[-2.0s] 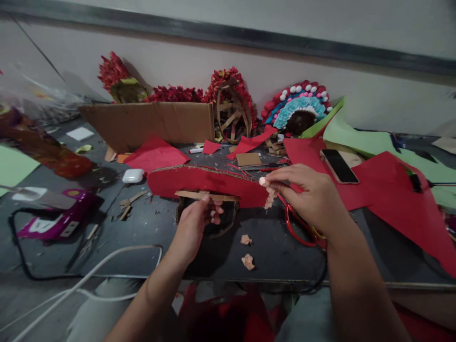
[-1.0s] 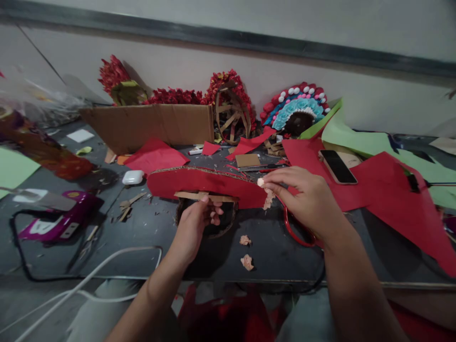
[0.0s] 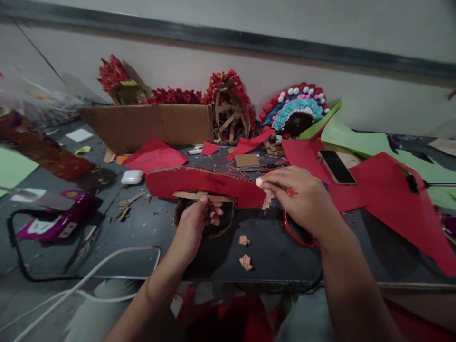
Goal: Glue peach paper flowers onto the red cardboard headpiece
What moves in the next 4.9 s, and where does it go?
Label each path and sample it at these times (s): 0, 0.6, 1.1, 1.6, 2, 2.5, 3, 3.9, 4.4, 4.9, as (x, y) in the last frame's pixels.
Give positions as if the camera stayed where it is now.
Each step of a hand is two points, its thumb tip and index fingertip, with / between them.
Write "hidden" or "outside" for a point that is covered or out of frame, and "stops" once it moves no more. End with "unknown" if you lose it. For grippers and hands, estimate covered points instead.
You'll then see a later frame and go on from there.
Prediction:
left hand: (207, 197)/(218, 207) (207, 197)/(219, 207) (207, 197)/(219, 207) (206, 197)/(219, 207) (206, 197)/(220, 207) (206, 197)/(219, 207) (206, 197)/(218, 206) (207, 196)/(220, 207) (208, 199)/(218, 207) (230, 223)/(234, 225)
right hand: (268, 185)/(261, 185) (268, 185)/(260, 186) (268, 185)/(259, 185) (268, 185)/(259, 185) (267, 185)/(260, 185) (267, 185)/(260, 184) (267, 185)/(260, 185) (269, 185)/(264, 184) (325, 195)/(314, 204) (282, 230)/(277, 235)

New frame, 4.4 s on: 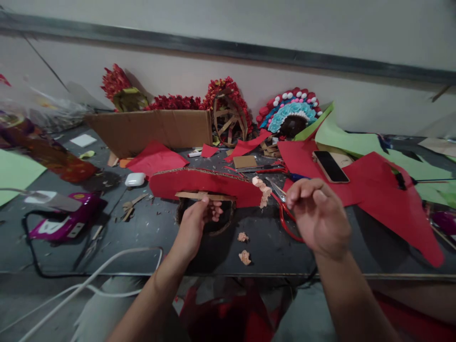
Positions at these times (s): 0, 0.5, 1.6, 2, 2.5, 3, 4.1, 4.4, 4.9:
left hand: (208, 198)/(218, 205) (229, 219)/(233, 221) (205, 208)/(198, 244) (204, 207)/(201, 244) (238, 246)/(237, 244) (245, 256)/(244, 251) (235, 266)/(248, 261) (238, 256)/(247, 250) (242, 251)/(244, 247)
right hand: (312, 190)/(304, 199) (276, 223)/(272, 228) (265, 213)/(279, 253) (270, 213)/(276, 260) (253, 242)/(257, 265) (250, 247)/(255, 270) (248, 245)/(259, 267) (247, 241)/(260, 259) (247, 239)/(259, 257)

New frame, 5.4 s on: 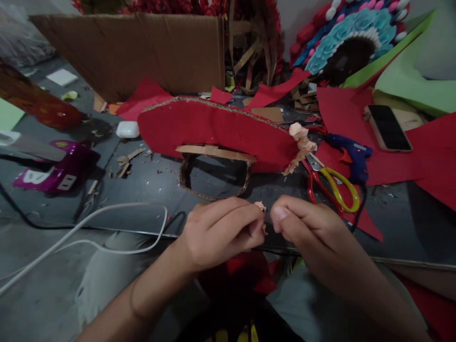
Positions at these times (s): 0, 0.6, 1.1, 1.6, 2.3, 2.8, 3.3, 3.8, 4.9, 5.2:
right hand: (275, 211)/(284, 236) (277, 219)/(261, 231) (275, 225)/(260, 237) (273, 223)/(283, 246) (273, 224)/(280, 246) (272, 225)/(283, 243) (268, 222)/(276, 241) (273, 222)/(278, 240) (267, 222)/(278, 243) (267, 223)/(276, 244)

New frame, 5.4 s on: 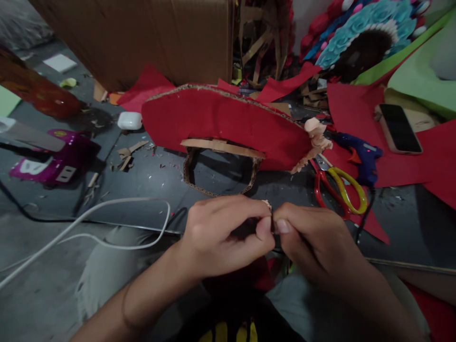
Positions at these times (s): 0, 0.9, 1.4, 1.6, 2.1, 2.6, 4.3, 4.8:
left hand: (264, 216)/(269, 221) (273, 218)/(277, 220) (267, 218)/(270, 224) (266, 218)/(270, 224) (266, 217)/(273, 219) (271, 216)/(277, 221) (258, 188)/(266, 188) (266, 213)/(279, 208)
right hand: (280, 224)/(284, 243) (284, 223)/(295, 245) (277, 224)/(292, 245) (275, 224)/(287, 243) (284, 221)/(278, 236) (284, 223)/(292, 243) unknown

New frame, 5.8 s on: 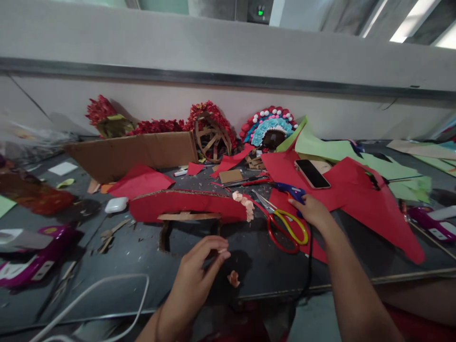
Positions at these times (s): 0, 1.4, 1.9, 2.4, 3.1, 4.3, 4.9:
blue hot glue gun: (292, 193) (291, 176) (271, 184) (271, 183) (271, 183) (301, 171) (284, 223)
peach paper flower: (224, 250) (220, 249) (225, 245) (223, 246) (224, 246) (222, 253) (211, 240)
left hand: (225, 252)/(227, 251) (219, 250)/(228, 241) (221, 252)/(230, 243) (222, 252)/(230, 243) (221, 253)/(230, 244) (228, 256)/(226, 248) (214, 241)/(217, 229)
right hand: (292, 199)/(298, 202) (277, 196)/(298, 182) (276, 199)/(281, 184) (279, 199)/(280, 185) (281, 199)/(280, 183) (294, 191)/(308, 177) (298, 194)/(299, 188)

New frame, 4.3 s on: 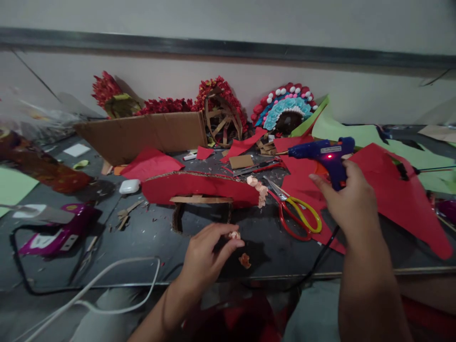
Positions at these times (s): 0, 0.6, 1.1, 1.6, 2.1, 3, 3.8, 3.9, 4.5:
blue hot glue gun: (326, 154) (305, 209) stops
peach paper flower: (234, 236) (225, 222) (227, 225) (233, 220) (241, 176) (239, 181) stops
left hand: (240, 239)/(238, 232) (226, 224)/(229, 213) (227, 229)/(228, 220) (226, 224)/(229, 231) (231, 230)/(235, 228) stops
right hand: (313, 177)/(329, 162) (319, 180)/(320, 173) (232, 232)/(227, 225) (244, 225)/(236, 221) (245, 180)/(240, 175) (245, 183)/(238, 185) (241, 182)/(238, 188) stops

